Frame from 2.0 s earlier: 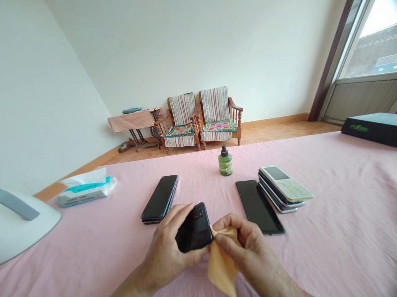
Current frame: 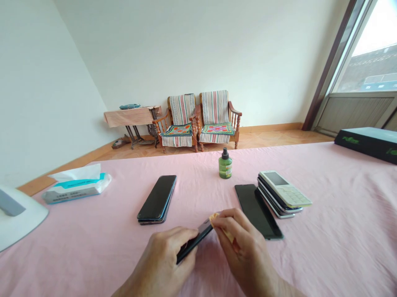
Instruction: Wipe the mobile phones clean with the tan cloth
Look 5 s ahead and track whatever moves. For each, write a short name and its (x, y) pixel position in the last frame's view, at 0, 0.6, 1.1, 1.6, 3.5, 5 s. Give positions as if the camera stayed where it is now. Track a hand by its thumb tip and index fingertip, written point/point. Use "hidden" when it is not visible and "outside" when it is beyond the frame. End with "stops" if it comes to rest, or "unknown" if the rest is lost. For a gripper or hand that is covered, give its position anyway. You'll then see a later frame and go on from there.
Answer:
dark teal smartphone: (195, 239) (195, 237) (189, 251) (206, 234) (201, 230) (201, 229)
tan cloth: (222, 226) (223, 222) (220, 226) (221, 211) (210, 228) (208, 222)
left hand: (191, 246)/(205, 248) (194, 243)/(205, 247) (161, 288)/(184, 259) (202, 267)/(208, 264) (188, 255)/(201, 246) (199, 263)/(201, 249)
right hand: (220, 228)/(209, 227) (223, 221)/(213, 222) (222, 220)/(215, 223) (215, 197)/(212, 199) (212, 219)/(205, 220) (212, 220)/(202, 220)

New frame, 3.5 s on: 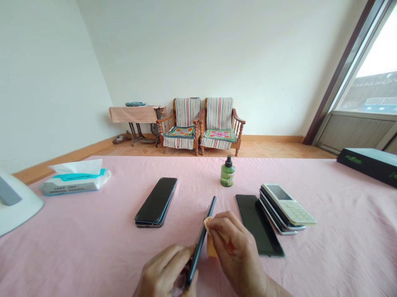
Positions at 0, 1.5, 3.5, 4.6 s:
tan cloth: (211, 238) (210, 232) (230, 214) (212, 238)
left hand: (186, 264)/(201, 257) (198, 276)/(201, 260) (190, 264)/(200, 257) (192, 279)/(204, 268)
right hand: (213, 228)/(207, 229) (214, 229)/(204, 229) (228, 201)/(225, 204) (216, 230)/(202, 223)

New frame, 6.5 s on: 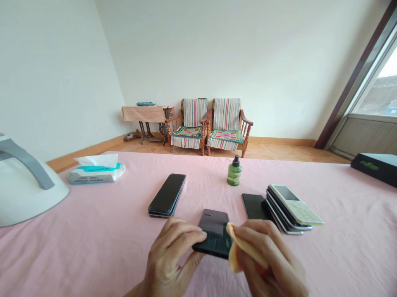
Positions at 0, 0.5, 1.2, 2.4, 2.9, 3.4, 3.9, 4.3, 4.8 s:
dark teal smartphone: (214, 233) (213, 225) (214, 222) (214, 230) (212, 233) stops
tan cloth: (238, 247) (234, 243) (228, 236) (219, 262) (236, 235) (223, 247) (214, 214) (212, 211) (213, 210)
left hand: (201, 242)/(208, 239) (204, 244)/(209, 234) (201, 237)/(209, 228) (203, 262)/(215, 253) (202, 267)/(213, 265) (202, 266)/(211, 270) (200, 266)/(208, 272) (201, 268)/(208, 274) (201, 273)/(207, 273)

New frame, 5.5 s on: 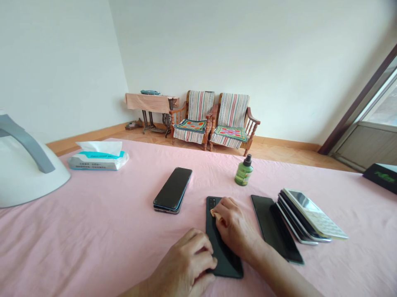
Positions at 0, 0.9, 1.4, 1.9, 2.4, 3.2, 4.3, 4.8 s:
dark teal smartphone: (220, 238) (223, 234) (222, 234) (224, 235) (221, 241) (222, 224) (220, 226) (224, 233)
tan cloth: (215, 214) (218, 202) (219, 209) (214, 197) (211, 212) (217, 251) (224, 234) (225, 209)
left hand: (208, 273)/(216, 276) (207, 271)/(220, 275) (209, 273)/(222, 277) (210, 273)/(222, 276) (208, 272)/(219, 276) (204, 273)/(216, 236) (208, 275)/(226, 257) (208, 273)/(226, 257)
right hand: (221, 215)/(213, 220) (224, 204)/(217, 209) (226, 212)/(219, 214) (219, 197)/(211, 202) (215, 210)/(206, 217) (220, 251)/(207, 256) (231, 234)/(220, 240) (228, 212)/(219, 213)

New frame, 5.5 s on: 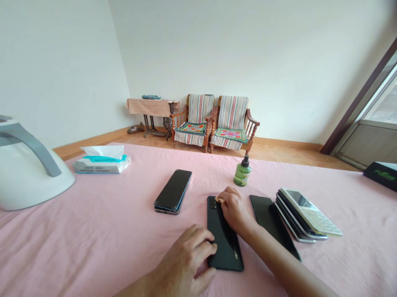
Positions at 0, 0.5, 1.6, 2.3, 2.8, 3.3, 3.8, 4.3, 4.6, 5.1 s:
dark teal smartphone: (223, 232) (223, 232) (222, 233) (222, 232) (230, 247) stops
tan cloth: (219, 200) (215, 197) (217, 200) (218, 200) (225, 207) (224, 210) (223, 216) (221, 207) (220, 211) (220, 207)
left hand: (210, 274)/(224, 257) (212, 271)/(223, 258) (211, 272)/(222, 258) (208, 271)/(220, 253) (219, 291)/(222, 273) (223, 296)/(221, 275) (220, 294)/(224, 278) (221, 293)/(225, 276) outside/(225, 278) (224, 295)/(222, 272)
right hand: (224, 200)/(217, 204) (219, 196)/(211, 202) (221, 200)/(214, 202) (221, 201)/(214, 203) (228, 209)/(222, 212) (227, 212)/(220, 218) (226, 214)/(218, 218) (227, 213)/(218, 217) (227, 214)/(219, 218) (226, 211)/(218, 215)

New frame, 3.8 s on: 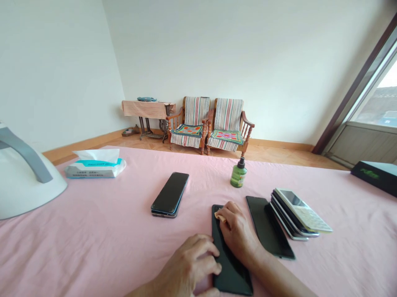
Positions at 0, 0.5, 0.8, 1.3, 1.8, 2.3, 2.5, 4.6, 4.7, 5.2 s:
dark teal smartphone: (228, 252) (228, 250) (229, 253) (228, 250) (227, 249) (218, 233) (213, 217) (227, 241) stops
tan cloth: (220, 217) (218, 208) (218, 213) (218, 209) (218, 214) (217, 215) (216, 212) (215, 207) (215, 207) (216, 210)
left hand: (219, 296)/(222, 279) (220, 294)/(223, 277) outside/(223, 279) (223, 296)/(221, 273) (226, 286)/(220, 274) (215, 263)/(212, 260) (222, 250)/(213, 252) (220, 260)/(218, 272) stops
right hand: (224, 215)/(216, 219) (224, 214)/(216, 218) (224, 215)/(216, 220) (223, 212)/(215, 216) (222, 214)/(216, 219) (219, 217)/(213, 221) (220, 213)/(215, 220) (219, 206)/(212, 214) stops

